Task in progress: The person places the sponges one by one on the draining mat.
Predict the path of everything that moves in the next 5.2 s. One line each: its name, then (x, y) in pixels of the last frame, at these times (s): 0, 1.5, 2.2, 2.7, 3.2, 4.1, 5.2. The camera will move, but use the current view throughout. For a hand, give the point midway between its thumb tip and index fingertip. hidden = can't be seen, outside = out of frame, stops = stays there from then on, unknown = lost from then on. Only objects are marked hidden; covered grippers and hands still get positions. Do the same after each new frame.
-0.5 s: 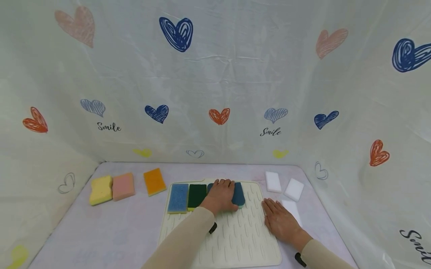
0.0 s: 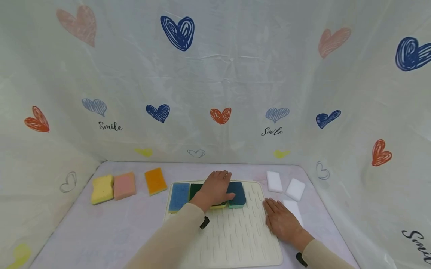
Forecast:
orange sponge: (156, 181) (156, 181) (158, 180) (157, 178) (159, 178) (162, 171) (218, 179)
left hand: (231, 186) (149, 181) (151, 181) (151, 180) (152, 181) (155, 174) (213, 181)

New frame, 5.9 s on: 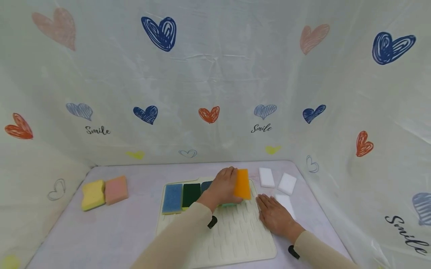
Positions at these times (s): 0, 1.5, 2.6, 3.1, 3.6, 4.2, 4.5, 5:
orange sponge: (242, 184) (250, 191) (247, 192) stops
left hand: (238, 186) (247, 193) (230, 195) (230, 193) (223, 188) (173, 180) (144, 180) (108, 186)

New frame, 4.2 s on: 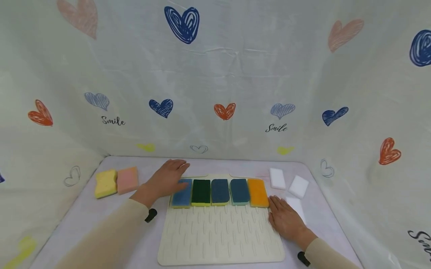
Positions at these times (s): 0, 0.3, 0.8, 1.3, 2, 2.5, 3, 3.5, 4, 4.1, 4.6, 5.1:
pink sponge: (128, 179) (128, 179) (128, 179) (128, 179) (130, 179) (131, 179) (132, 176) (139, 176) (148, 184) (151, 187) (166, 207) (175, 226)
left hand: (184, 176) (156, 174) (121, 177) (117, 177) (119, 179) (119, 179) (123, 177) (130, 177) (139, 185) (142, 189) (157, 208) (170, 227)

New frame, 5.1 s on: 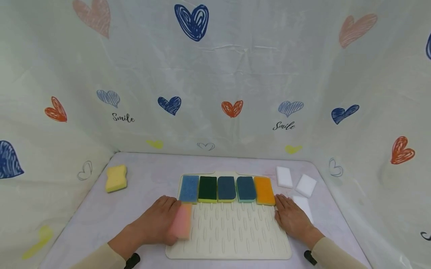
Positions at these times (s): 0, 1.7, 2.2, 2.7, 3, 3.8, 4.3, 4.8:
left hand: (178, 222) (179, 227) (179, 227) (172, 219) (151, 196) (109, 181) stops

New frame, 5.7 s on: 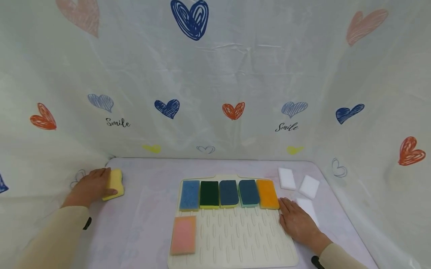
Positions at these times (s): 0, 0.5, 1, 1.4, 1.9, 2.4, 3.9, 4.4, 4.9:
yellow sponge: (114, 184) (115, 184) (115, 185) (116, 185) (118, 185) (129, 180) (183, 191) (201, 206) (213, 228)
left hand: (105, 184) (106, 189) (107, 183) (107, 184) (109, 187) (120, 181) (177, 193) (197, 209) (211, 229)

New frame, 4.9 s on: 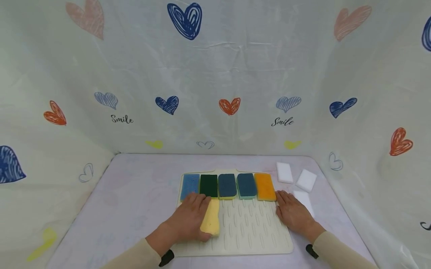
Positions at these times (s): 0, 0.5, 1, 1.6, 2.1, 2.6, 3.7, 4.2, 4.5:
left hand: (209, 218) (209, 221) (209, 221) (209, 221) (209, 221) (177, 191) (175, 199) stops

